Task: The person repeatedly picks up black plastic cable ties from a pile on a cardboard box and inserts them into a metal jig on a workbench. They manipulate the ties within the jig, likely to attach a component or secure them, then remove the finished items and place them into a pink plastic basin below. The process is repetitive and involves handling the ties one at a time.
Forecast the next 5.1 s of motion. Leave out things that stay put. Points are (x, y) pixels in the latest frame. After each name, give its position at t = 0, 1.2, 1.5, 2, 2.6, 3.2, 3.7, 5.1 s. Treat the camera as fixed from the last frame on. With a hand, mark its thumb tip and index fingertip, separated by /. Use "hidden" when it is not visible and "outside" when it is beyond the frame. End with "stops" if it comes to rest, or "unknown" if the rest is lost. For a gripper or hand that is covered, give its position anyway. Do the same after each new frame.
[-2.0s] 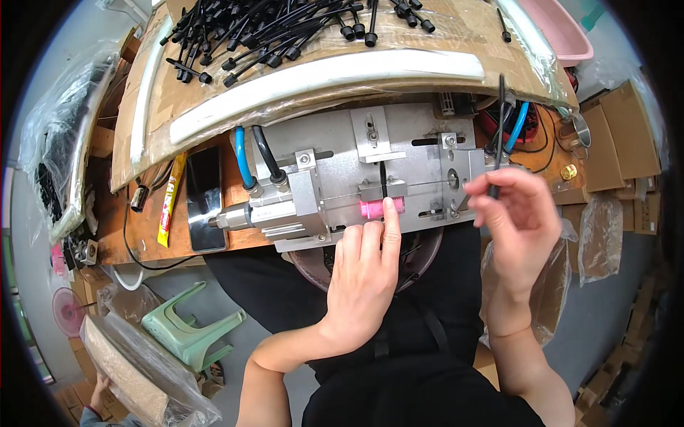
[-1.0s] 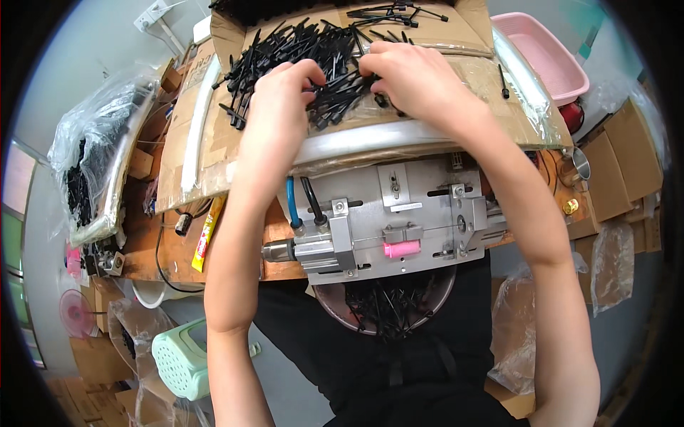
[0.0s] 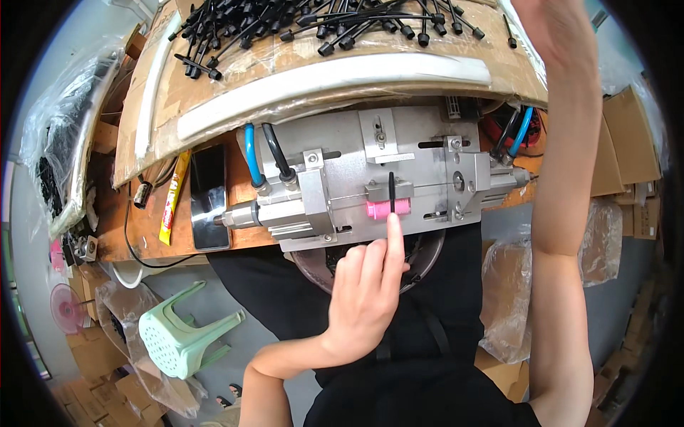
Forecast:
black cable tie: hidden (347, 26) (331, 23) (391, 193) hidden hidden hidden hidden
black cable tie: hidden hidden (428, 23) (414, 112) (392, 210) hidden hidden hidden
black cable tie: hidden hidden hidden hidden hidden (316, 74) (391, 191) hidden
black cable tie: hidden hidden hidden hidden hidden hidden (495, 30) (549, 36)
left hand: (393, 263)/(390, 213) (306, 24)/(325, 8) (258, 45)/(270, 25) (387, 249)/(394, 205) (296, 38)/(310, 27) (301, 163)/(318, 91) (384, 249)/(394, 201) (381, 253)/(392, 205)

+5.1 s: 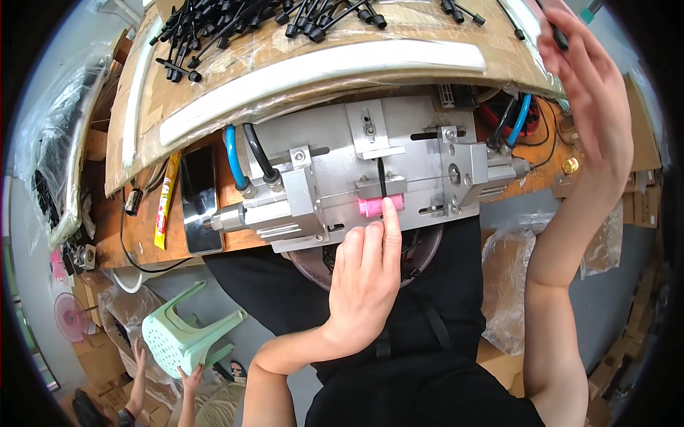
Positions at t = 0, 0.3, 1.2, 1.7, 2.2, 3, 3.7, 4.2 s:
black cable tie: hidden hidden hidden (485, 126) (386, 202) hidden hidden hidden
black cable tie: hidden hidden hidden hidden hidden hidden (520, 129) (385, 202)
left hand: (376, 250)/(386, 201) (378, 242)/(388, 191) (365, 257)/(376, 207) (367, 245)/(380, 189) (285, 39)/(290, 22) (376, 252)/(383, 201) (310, 24)/(315, 9) (274, 42)/(282, 10)
right hand: (555, 35)/(545, 22) (450, 227)/(459, 200) outside (451, 198)/(461, 155) (392, 250)/(388, 207) outside (499, 194)/(514, 155) (390, 247)/(383, 205)

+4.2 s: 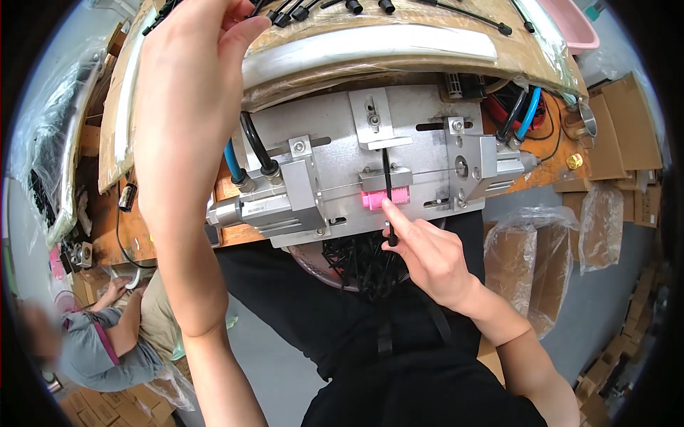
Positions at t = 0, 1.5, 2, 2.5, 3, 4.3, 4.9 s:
black cable tie: (466, 13) (471, 19) (550, 34) (496, 151) (389, 196) hidden hidden
black cable tie: hidden outside (365, 177) (381, 181) hidden hidden hidden
black cable tie: hidden hidden hidden hidden hidden (326, 16) (388, 179)
left hand: (273, 24)/outside (273, 26)/(289, 1) (356, 246)/(368, 189) (381, 240)/(384, 185) (281, 35)/(285, 31) (288, 67)/(303, 42) (381, 245)/(395, 189)
right hand: (393, 242)/(388, 199) (511, 66)/(500, 41) (599, 80)/(563, 55) (468, 219)/(488, 170) (389, 244)/(387, 196) outside outside

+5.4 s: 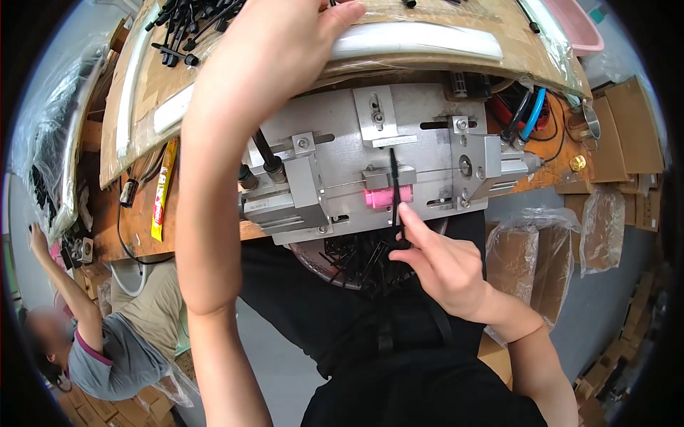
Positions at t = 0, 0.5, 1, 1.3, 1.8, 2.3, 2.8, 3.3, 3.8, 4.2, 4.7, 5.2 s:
black cable tie: (339, 67) (347, 147) (390, 181) hidden hidden hidden hidden hidden hidden hidden hidden hidden
black cable tie: hidden hidden hidden hidden (301, 69) (394, 176) hidden hidden hidden hidden hidden hidden
black cable tie: hidden hidden outside outside outside (574, 62) (390, 194) hidden hidden hidden hidden hidden
black cable tie: hidden hidden hidden hidden (312, 3) (312, 3) (303, 6) (386, 188) (380, 165) hidden hidden hidden
black cable tie: hidden hidden hidden hidden hidden hidden hidden hidden (541, 34) (393, 194) (391, 210) hidden
left hand: (341, 16)/outside (349, 230)/(355, 172) (383, 243)/(393, 185) outside (313, 161)/(322, 107) (384, 244)/(393, 188) (273, 38)/(287, 28) (378, 251)/(386, 202) (374, 213)/(390, 154) outside (333, 6)/outside outside
right hand: (395, 251)/(404, 202) (419, 199)/(420, 144) (548, 25)/(535, 7) outside unknown

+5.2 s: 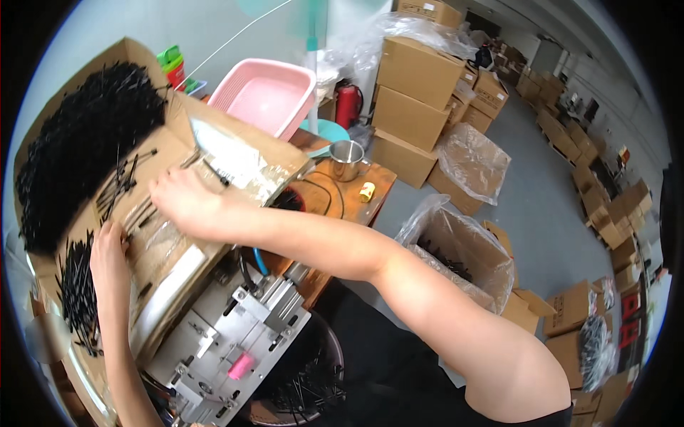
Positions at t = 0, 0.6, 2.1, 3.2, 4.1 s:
black cable tie: hidden hidden hidden (155, 265) (169, 201)
left hand: (116, 247)/(116, 236) (142, 292)/(141, 278) (215, 413)/(194, 400) (116, 349)/(112, 340) (277, 389)/(245, 360)
right hand: (178, 206)/(166, 195) (185, 189)/(185, 184) (281, 377)/(245, 361) (160, 257)/(149, 262) (177, 213)/(167, 205)

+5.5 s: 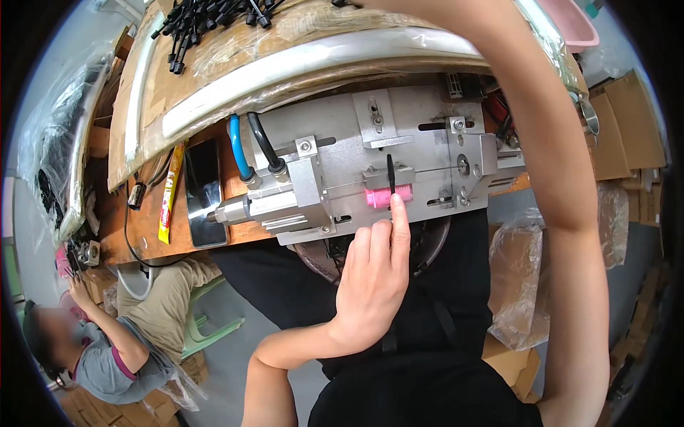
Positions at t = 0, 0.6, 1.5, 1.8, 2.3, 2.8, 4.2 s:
black cable tie: hidden hidden (215, 54) (269, 29) (386, 179) hidden hidden
left hand: (394, 249)/(397, 199) (289, 2)/outside (222, 70)/(221, 50) (282, 124)/(270, 70) (380, 242)/(389, 189) (220, 75)/(228, 58) (262, 17)/(264, 2)
right hand: outside (395, 245)/(393, 202) outside outside unknown

